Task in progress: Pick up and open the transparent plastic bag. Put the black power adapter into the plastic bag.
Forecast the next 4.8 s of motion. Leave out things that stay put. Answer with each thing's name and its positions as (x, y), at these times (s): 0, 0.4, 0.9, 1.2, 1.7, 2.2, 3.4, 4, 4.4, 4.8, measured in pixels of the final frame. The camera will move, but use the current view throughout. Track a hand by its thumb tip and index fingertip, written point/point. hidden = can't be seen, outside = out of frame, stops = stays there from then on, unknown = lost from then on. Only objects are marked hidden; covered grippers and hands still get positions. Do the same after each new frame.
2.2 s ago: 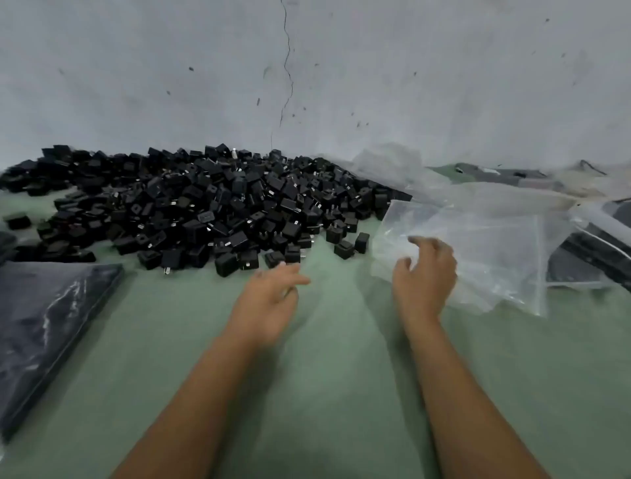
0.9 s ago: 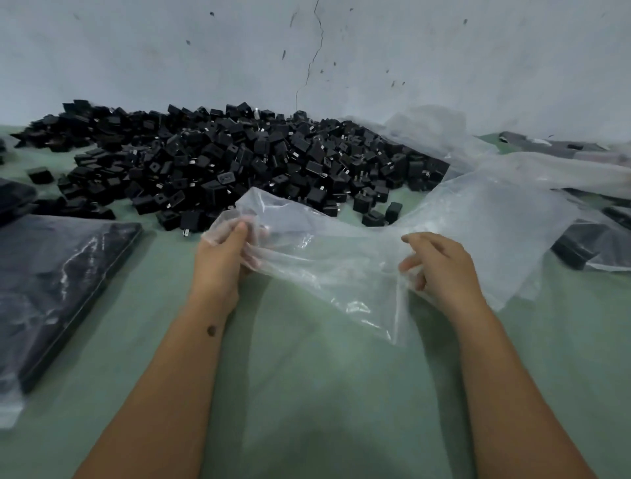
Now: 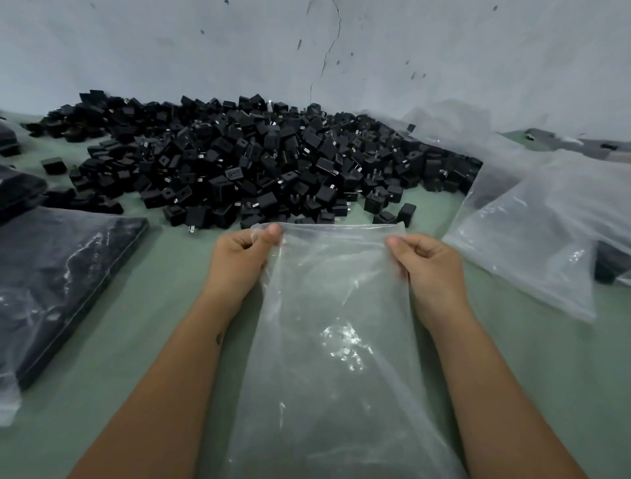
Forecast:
transparent zip plastic bag: (337, 356) (325, 364) (328, 364) (333, 348) (266, 259) (287, 252) (283, 234) (245, 305) (264, 311) (243, 331)
left hand: (275, 223)/(276, 255) (264, 226)/(285, 229) (249, 218)/(268, 227) (283, 228)/(289, 258) (172, 221)/(192, 219) (225, 213)/(237, 224) (188, 229)/(152, 176) (303, 274)/(312, 246) (258, 277)/(259, 257) (153, 212)/(136, 190)
right hand: (387, 239)/(384, 239) (388, 239)/(374, 251) (391, 244)/(385, 246) (414, 236)/(404, 237) (359, 269)/(361, 273) (393, 245)/(399, 221) (366, 257)/(363, 230) (296, 305)/(298, 268) (356, 271)/(364, 245) (234, 239)/(231, 195)

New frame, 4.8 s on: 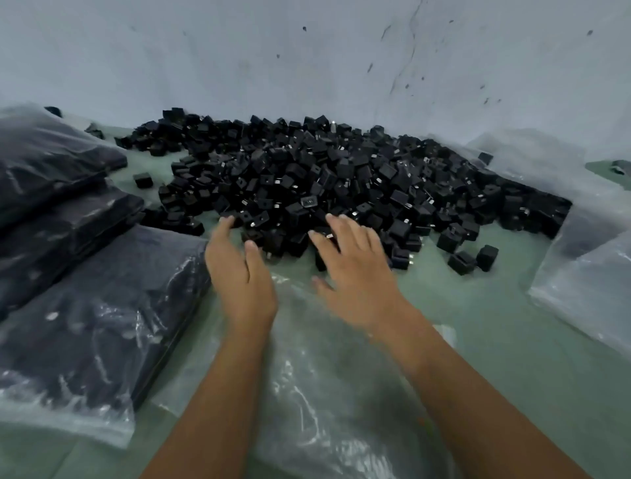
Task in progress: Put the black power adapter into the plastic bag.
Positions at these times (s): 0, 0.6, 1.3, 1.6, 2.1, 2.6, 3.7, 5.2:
transparent zip plastic bag: (315, 380) (315, 380) (315, 380) (315, 380) (315, 380) (329, 390) (350, 271) (360, 266)
bunch of black power adapters: (340, 232) (395, 236) (458, 235) (443, 225) (474, 233) (534, 279) stops
black power adapter: hidden hidden hidden hidden hidden hidden (454, 288) (374, 314)
left hand: (244, 243)/(228, 220) (269, 254)/(270, 242) (243, 243)/(223, 222) (249, 245)/(230, 225) (276, 261)/(274, 235) (322, 287)/(302, 283) (403, 344)/(378, 312) (398, 303)/(394, 297)
right hand: (315, 273)/(314, 229) (307, 227)/(301, 206) (295, 192)/(299, 177) (247, 224)/(236, 214) (377, 216)/(387, 204) (377, 258)/(371, 245) (447, 286)/(457, 275) (368, 338)/(347, 320)

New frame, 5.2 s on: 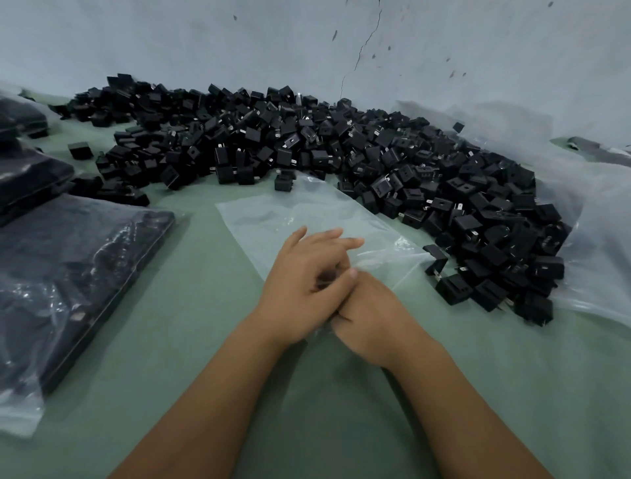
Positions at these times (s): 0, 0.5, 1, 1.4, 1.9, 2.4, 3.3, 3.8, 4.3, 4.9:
transparent zip plastic bag: (320, 237) (321, 231) (292, 215) (297, 234) (293, 226) (295, 229) (313, 226) (304, 221) (299, 230) (305, 232)
black power adapter: (325, 279) (269, 244) (216, 211) stops
black power adapter: (435, 260) (435, 260) (435, 260) (430, 256) (337, 264) (329, 273) (282, 230) (259, 216) (235, 203) (235, 203)
black power adapter: (454, 288) (454, 288) (454, 288) (454, 288) (454, 288) (454, 288) (454, 288) (454, 288) (432, 275) (405, 258)
left hand: (352, 268)/(351, 264) (369, 277)/(354, 289) (321, 239)/(320, 237) (320, 250)/(316, 269) (312, 243)/(330, 225) (314, 241)/(330, 225) (350, 252)/(362, 235) (345, 247)/(357, 231) (323, 246)/(328, 270) (329, 252)/(326, 281)

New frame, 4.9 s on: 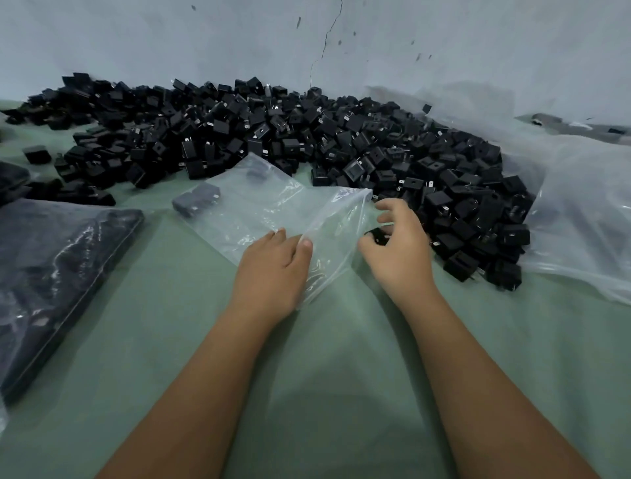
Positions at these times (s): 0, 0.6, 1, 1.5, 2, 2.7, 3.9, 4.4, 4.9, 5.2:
transparent zip plastic bag: (276, 217) (275, 219) (274, 220) (275, 219) (269, 219) (268, 215) (273, 211) (273, 211) (267, 208) (265, 212)
black power adapter: (379, 236) (373, 242) (372, 242) (376, 236) (333, 238) (308, 245) hidden hidden (209, 194) (209, 194)
left hand: (303, 236)/(304, 266) (303, 238)/(305, 268) (302, 238)/(303, 269) (303, 239)/(305, 267) (298, 231)/(312, 215) (290, 226)/(304, 223) (317, 226)/(326, 208) (316, 223)/(325, 207) (310, 220)/(319, 205) (300, 220)/(311, 199)
right hand: (366, 232)/(372, 206) (386, 248)/(367, 225) (361, 241)/(358, 226) (359, 241)/(361, 222) (329, 246)/(330, 234) (314, 270)/(311, 270) unknown

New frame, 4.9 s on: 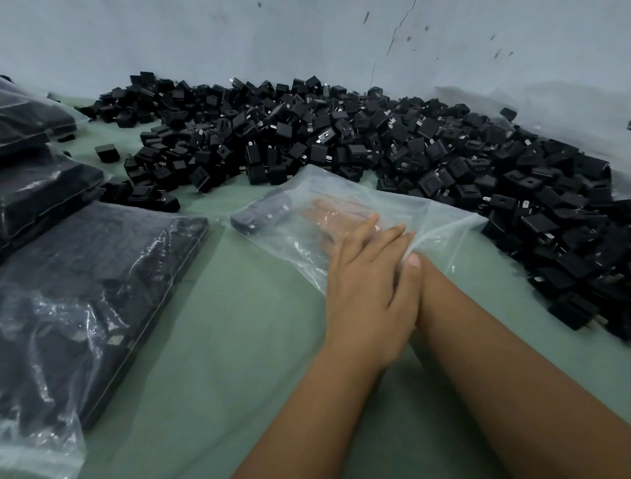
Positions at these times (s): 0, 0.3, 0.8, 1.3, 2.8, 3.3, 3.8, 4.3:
transparent zip plastic bag: (350, 229) (346, 232) (342, 236) (345, 239) (352, 232) (348, 234) (343, 238) (349, 247)
black power adapter: (574, 310) (574, 310) (500, 297) (419, 284) hidden hidden (295, 201) (295, 201)
black power adapter: (551, 281) (551, 281) (551, 281) (551, 281) (551, 281) (551, 281) (551, 281) (504, 277)
left hand: (407, 249)/(408, 227) (390, 247)/(397, 220) (413, 284)/(399, 247) (388, 261)/(400, 260) (417, 252)/(421, 220) (428, 258)/(430, 224) (407, 250)/(409, 215) (419, 273)/(397, 230)

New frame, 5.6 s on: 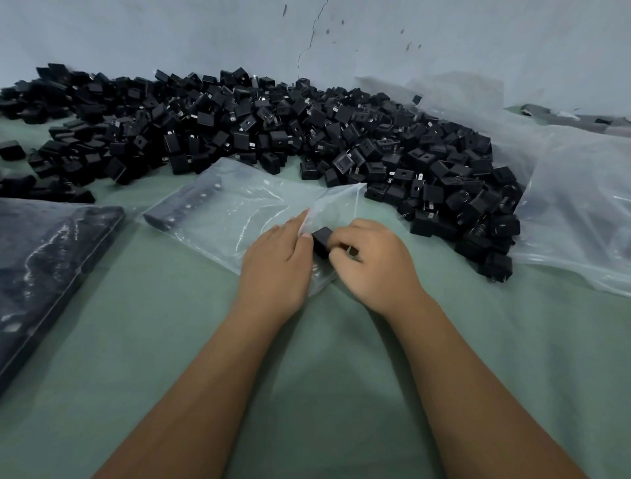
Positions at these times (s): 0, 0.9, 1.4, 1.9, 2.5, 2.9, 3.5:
black power adapter: (324, 242) (253, 194) (237, 184) (223, 174) stops
black power adapter: (424, 224) (424, 224) (424, 224) (424, 224) (419, 224) (386, 204) (309, 245)
left hand: (302, 229)/(314, 215) (307, 219)/(314, 187) (307, 217)/(318, 190) (305, 216)/(312, 184) (313, 249)/(308, 222) (302, 241)/(304, 244) (279, 219)/(291, 206)
right hand: (336, 247)/(329, 255) (292, 235)/(295, 226) unknown

